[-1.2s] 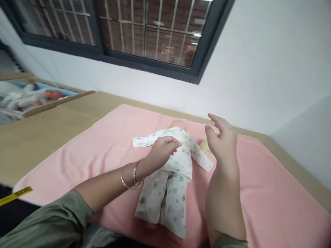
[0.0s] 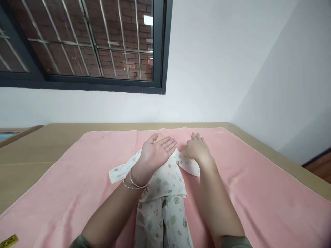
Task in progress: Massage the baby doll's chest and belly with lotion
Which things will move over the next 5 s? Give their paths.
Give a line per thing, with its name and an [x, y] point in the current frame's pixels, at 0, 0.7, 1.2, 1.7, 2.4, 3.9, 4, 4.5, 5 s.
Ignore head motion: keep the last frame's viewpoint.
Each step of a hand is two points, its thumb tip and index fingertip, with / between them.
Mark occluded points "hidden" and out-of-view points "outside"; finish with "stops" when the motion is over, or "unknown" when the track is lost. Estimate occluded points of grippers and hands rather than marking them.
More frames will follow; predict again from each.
left hand: [159, 135]/[169, 136] [142, 141]/[148, 130] [152, 141]/[160, 136] [157, 157]/[163, 145] [148, 142]/[152, 142] [146, 148]/[147, 145] [145, 148]/[147, 145] [155, 152]/[155, 147] [157, 154]/[156, 150]
right hand: [189, 146]/[189, 142] [138, 192]/[148, 145] [147, 174]/[157, 145] [155, 174]/[147, 140] [155, 153]/[148, 149] [157, 157]/[159, 148] [154, 159]/[152, 151] [162, 157]/[163, 150] [160, 153]/[164, 146]

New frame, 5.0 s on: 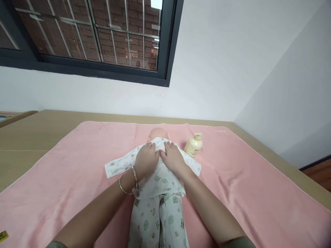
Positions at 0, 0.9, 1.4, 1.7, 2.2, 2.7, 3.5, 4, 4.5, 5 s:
right hand: [161, 150]/[165, 142] [160, 151]/[160, 144] [161, 147]/[166, 140] [158, 153]/[161, 144] [162, 150]/[164, 143] [162, 150]/[164, 143] [163, 149]/[164, 140] [162, 149]/[162, 147] [161, 152]/[160, 148] [160, 152]/[161, 145]

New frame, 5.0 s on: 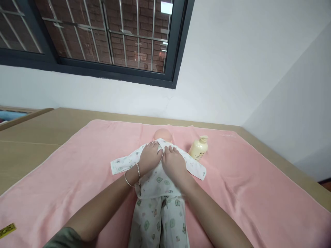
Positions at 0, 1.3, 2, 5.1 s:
left hand: [160, 150]/[161, 147] [153, 140]/[157, 138] [155, 142]/[159, 139] [185, 139]/[189, 140]
right hand: [164, 153]/[165, 146] [158, 155]/[159, 142] [158, 156]/[158, 143] [284, 146]/[275, 134]

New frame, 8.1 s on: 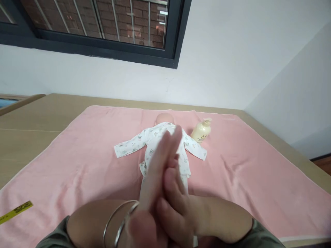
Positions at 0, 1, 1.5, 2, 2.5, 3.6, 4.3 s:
baby doll in white patterned pajamas: [158, 152] [165, 163] [162, 162] [162, 161] [165, 162] stops
left hand: [162, 155]/[170, 137] [156, 124]/[161, 124] [159, 129]/[159, 124] [157, 131]/[157, 123] [164, 132]/[163, 126] [166, 137]/[164, 132] [167, 136]/[164, 128]
right hand: [142, 241]/[141, 199] [162, 139]/[166, 127] [162, 140]/[164, 129] [162, 142]/[161, 131] [169, 136]/[171, 129] [170, 133]/[171, 126] [170, 133]/[172, 125]

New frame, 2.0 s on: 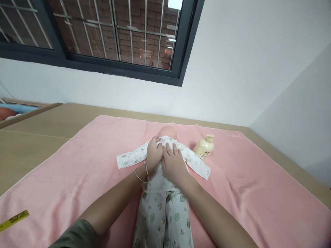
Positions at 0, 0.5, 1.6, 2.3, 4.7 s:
left hand: [159, 144]/[159, 136] [166, 145]/[165, 139] [168, 151]/[166, 145] [169, 150]/[166, 141] [165, 146]/[165, 142]
right hand: [164, 156]/[164, 144] [171, 149]/[174, 142] [172, 146]/[173, 139] [172, 147]/[174, 138] [171, 149]/[171, 142]

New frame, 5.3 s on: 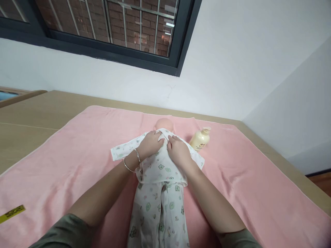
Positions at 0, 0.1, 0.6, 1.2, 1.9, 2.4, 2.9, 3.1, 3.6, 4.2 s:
left hand: [162, 138]/[162, 138] [161, 138]/[162, 138] [162, 138]/[162, 136] [161, 140]/[162, 136] [163, 138]/[161, 133] [152, 136]/[158, 136] [154, 134]/[159, 129] [157, 132]/[160, 126] [180, 124]/[191, 133] [185, 120]/[195, 125]
right hand: [169, 141]/[167, 137] [168, 142]/[164, 137] [168, 142]/[167, 139] [167, 141]/[168, 134] [175, 140]/[170, 132] [166, 139]/[165, 129] [160, 143]/[161, 134] [160, 144]/[160, 133] [204, 131]/[202, 120] [206, 134]/[200, 127]

